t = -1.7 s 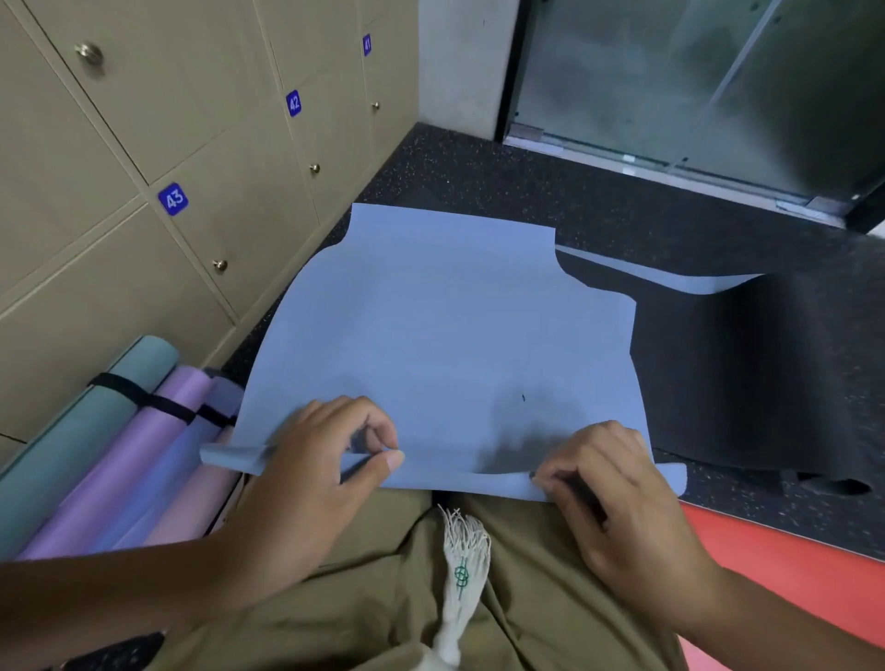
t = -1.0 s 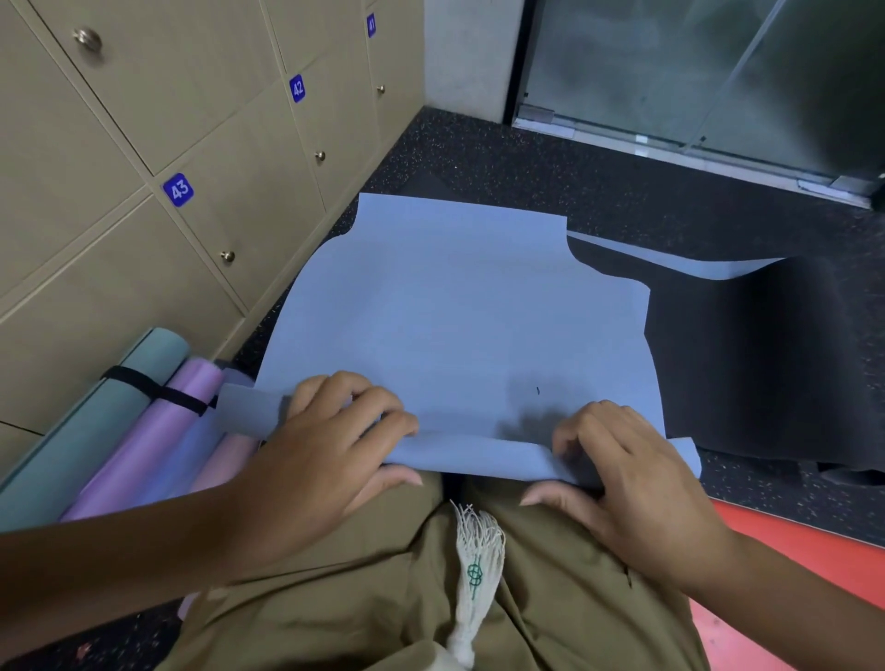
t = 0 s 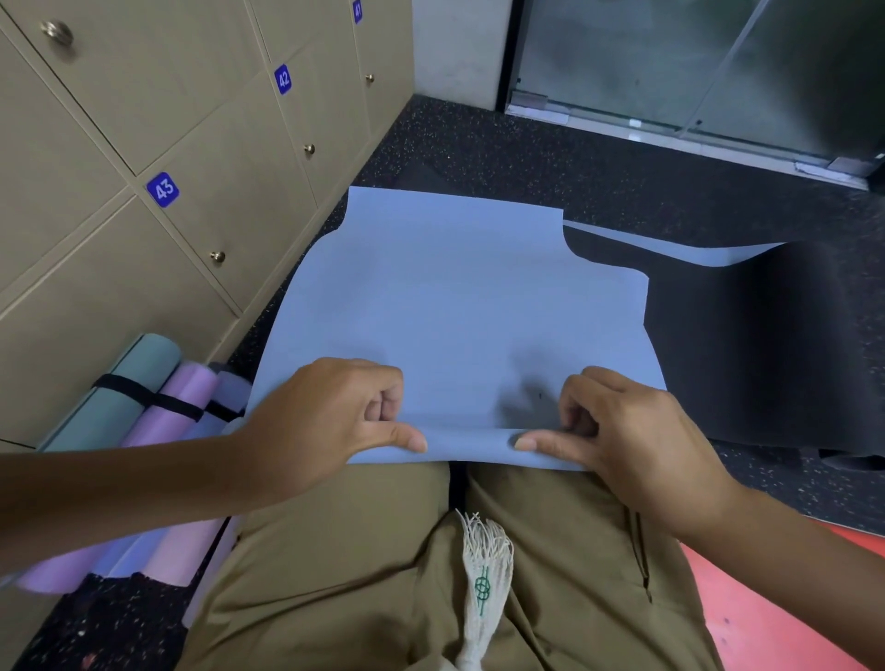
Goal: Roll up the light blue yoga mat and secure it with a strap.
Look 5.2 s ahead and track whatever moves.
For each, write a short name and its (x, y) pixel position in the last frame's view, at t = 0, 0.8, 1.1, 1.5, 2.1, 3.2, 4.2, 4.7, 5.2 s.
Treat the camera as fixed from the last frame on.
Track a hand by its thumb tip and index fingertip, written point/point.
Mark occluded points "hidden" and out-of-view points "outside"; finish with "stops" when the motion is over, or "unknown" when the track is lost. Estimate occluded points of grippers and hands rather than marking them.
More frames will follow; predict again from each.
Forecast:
light blue yoga mat: (454, 339) (453, 326) (450, 320) (448, 306) (446, 293) (461, 280) (458, 260) (455, 255) (455, 252)
left hand: (430, 448)/(376, 425) (418, 464)/(386, 414) (409, 432)/(380, 407) (408, 369)/(384, 382) (408, 398)/(390, 366) (427, 364)/(400, 337) (432, 297)/(421, 303) (449, 295)/(426, 303) (446, 277)/(435, 284)
right hand: (525, 443)/(584, 433) (518, 450)/(561, 416) (518, 415)/(561, 404) (525, 387)/(549, 383) (522, 362)/(541, 358) (532, 329)/(551, 335) (533, 298)/(542, 320) (531, 287)/(542, 298) (525, 278)/(530, 292)

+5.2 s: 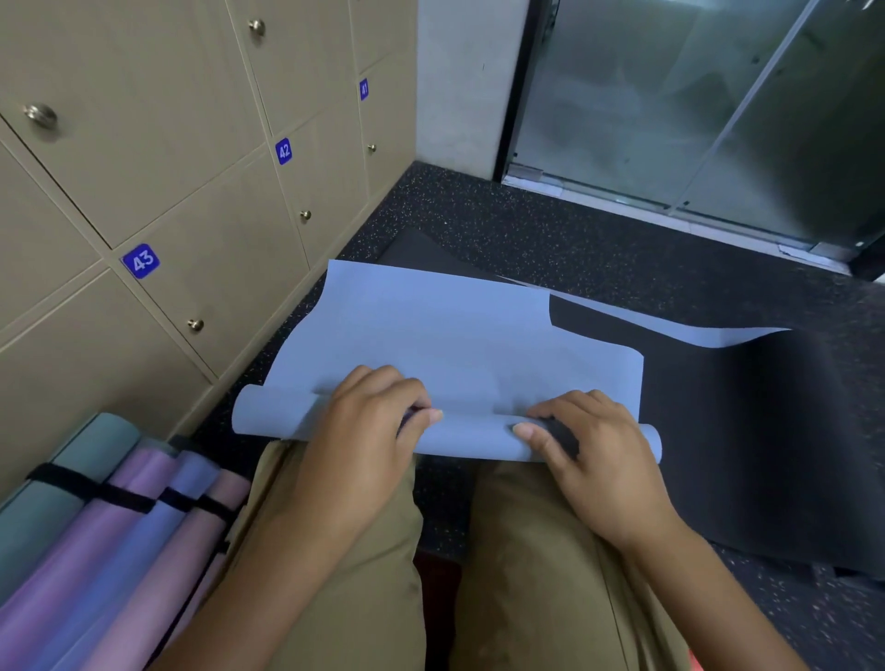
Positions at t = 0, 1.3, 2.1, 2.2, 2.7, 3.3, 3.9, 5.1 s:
light blue yoga mat: (445, 380) (448, 359) (456, 353) (456, 354) (460, 352) (460, 346) (462, 415) (438, 541)
left hand: (433, 410)/(420, 419) (450, 402)/(438, 376) (445, 372)/(434, 351) (447, 384)/(432, 352) (458, 346)/(441, 348) (454, 339)/(409, 327) (460, 469)/(401, 428) (449, 656)/(424, 589)
right hand: (523, 420)/(528, 425) (508, 366)/(516, 391) (512, 354)/(508, 365) (514, 350)/(512, 368) (514, 356)/(525, 352) (513, 329)/(530, 353) (542, 479)/(560, 445) (553, 602)/(549, 561)

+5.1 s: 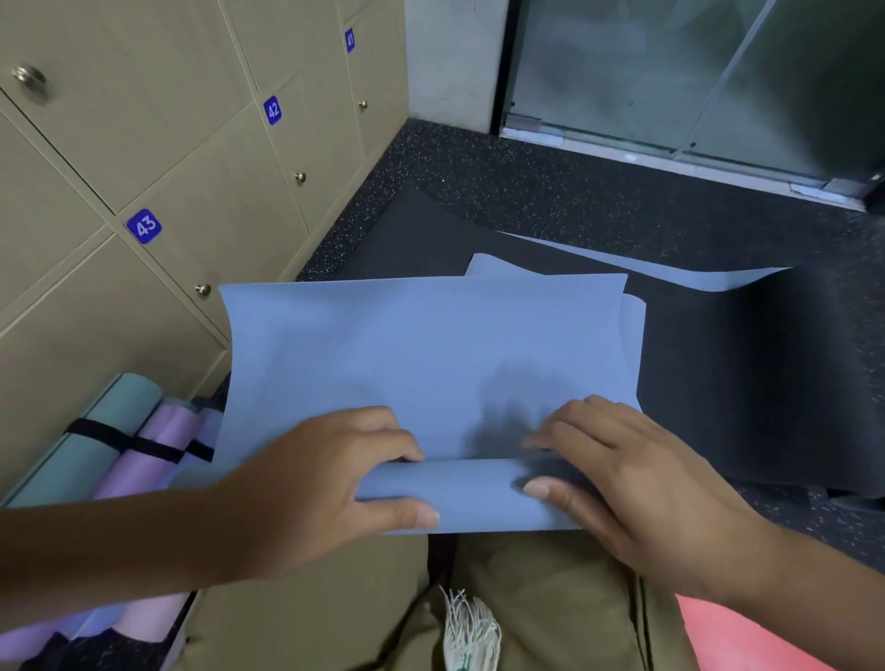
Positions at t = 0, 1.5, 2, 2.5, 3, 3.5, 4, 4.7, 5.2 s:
light blue yoga mat: (429, 436) (438, 390) (438, 378) (440, 364) (439, 348) (437, 328) (434, 309) (441, 280) (505, 227)
left hand: (438, 517)/(419, 479) (425, 440)/(441, 397) (432, 450)/(436, 376) (426, 419)/(430, 355) (427, 421)/(424, 334) (438, 359)/(426, 291) (439, 349)/(433, 276) (468, 321)/(459, 259) (533, 275)/(514, 220)
right hand: (530, 477)/(531, 453) (522, 418)/(511, 396) (521, 389)/(520, 380) (515, 415)/(517, 356) (496, 386)/(503, 321) (507, 375)/(516, 299) (494, 358)/(509, 292) (552, 312)/(567, 254) (612, 222)/(683, 61)

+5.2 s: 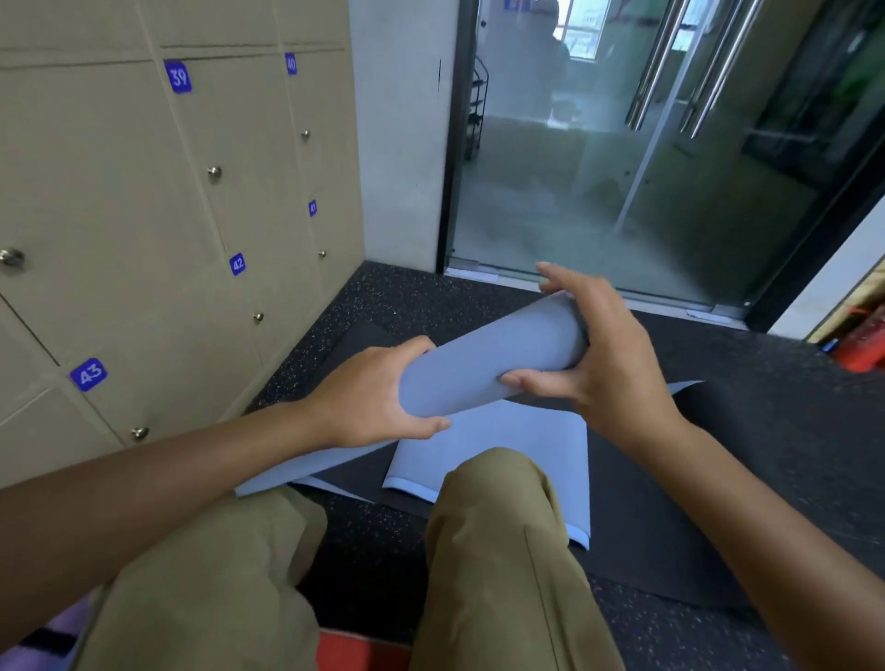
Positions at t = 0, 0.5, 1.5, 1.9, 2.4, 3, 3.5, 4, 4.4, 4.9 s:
light blue yoga mat: (422, 387) (397, 485) (403, 545) (441, 514) (470, 515) (519, 526) (520, 518) (528, 513) (523, 515) (520, 511)
left hand: (450, 425)/(432, 378) (453, 499)/(429, 428) (475, 526)/(444, 453) (517, 511)/(484, 441) (622, 576)/(568, 489) (696, 642)/(648, 537) (698, 633)/(652, 532) (709, 637)/(666, 530) (704, 635)/(658, 537) (702, 632)/(657, 536)
right hand: (504, 383)/(535, 275) (383, 441)/(403, 291) (390, 469)/(404, 368) (459, 464)/(468, 352) (720, 621)/(700, 497) outside outside outside outside outside

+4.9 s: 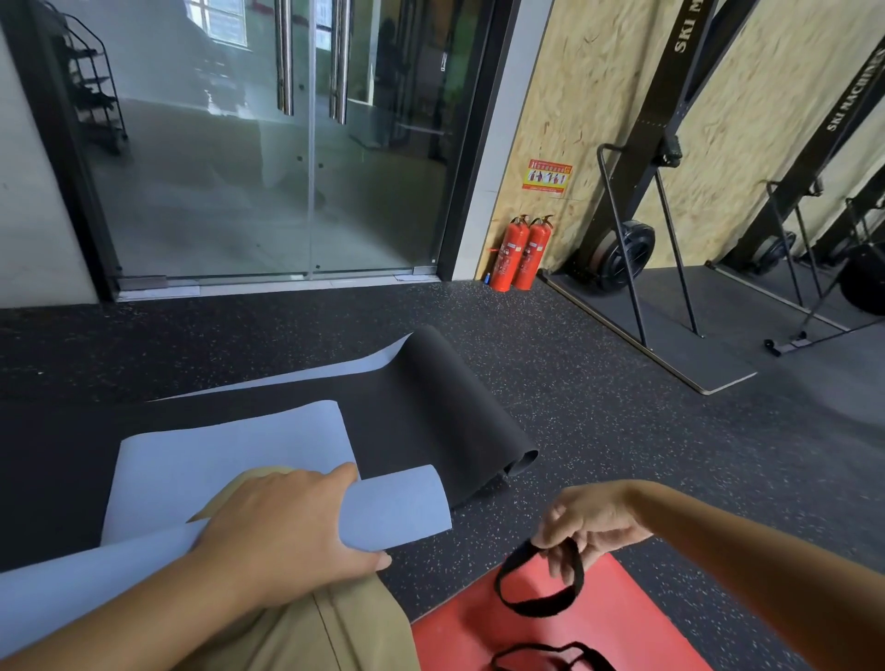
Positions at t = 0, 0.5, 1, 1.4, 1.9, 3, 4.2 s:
light blue yoga mat: (187, 551) (192, 550) (198, 544) (199, 535) (192, 535) (162, 544) (169, 555)
black elastic strap: (539, 578) (476, 530) (464, 504) (457, 487) (415, 507) (335, 518) (281, 511)
left hand: (394, 547)/(352, 485) (393, 545)/(347, 491) (404, 537)/(352, 495) (415, 552)/(368, 487) (413, 565)/(355, 504) (309, 593)/(292, 490) (279, 606)/(284, 465)
right hand: (539, 546)/(543, 558) (489, 491)/(466, 497) (460, 512)/(439, 479) (453, 500)/(436, 464) (403, 544)/(399, 464) (331, 573)/(339, 491) (324, 509)/(316, 448)

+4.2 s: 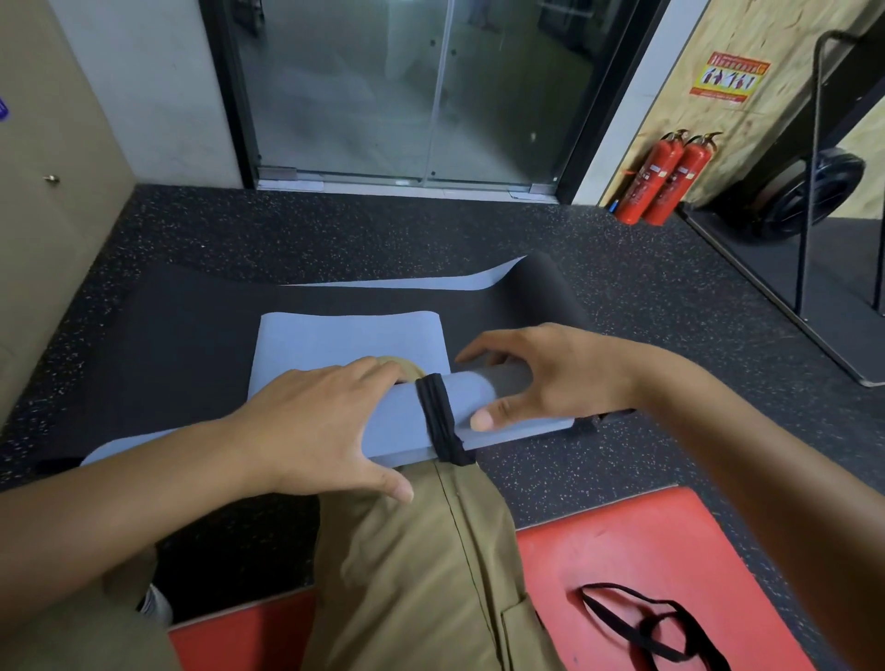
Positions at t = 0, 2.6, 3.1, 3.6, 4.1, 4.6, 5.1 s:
light blue yoga mat: (353, 436) outside outside outside outside hidden hidden
black elastic strap: (441, 419) outside outside outside outside hidden hidden
left hand: (427, 498)/(431, 374) outside outside outside outside (181, 362)/(167, 362) (199, 370)/(188, 366)
right hand: (472, 425)/(458, 363) outside outside outside (78, 358)/(97, 352) (250, 365)/(262, 360) (260, 410)/(263, 377)

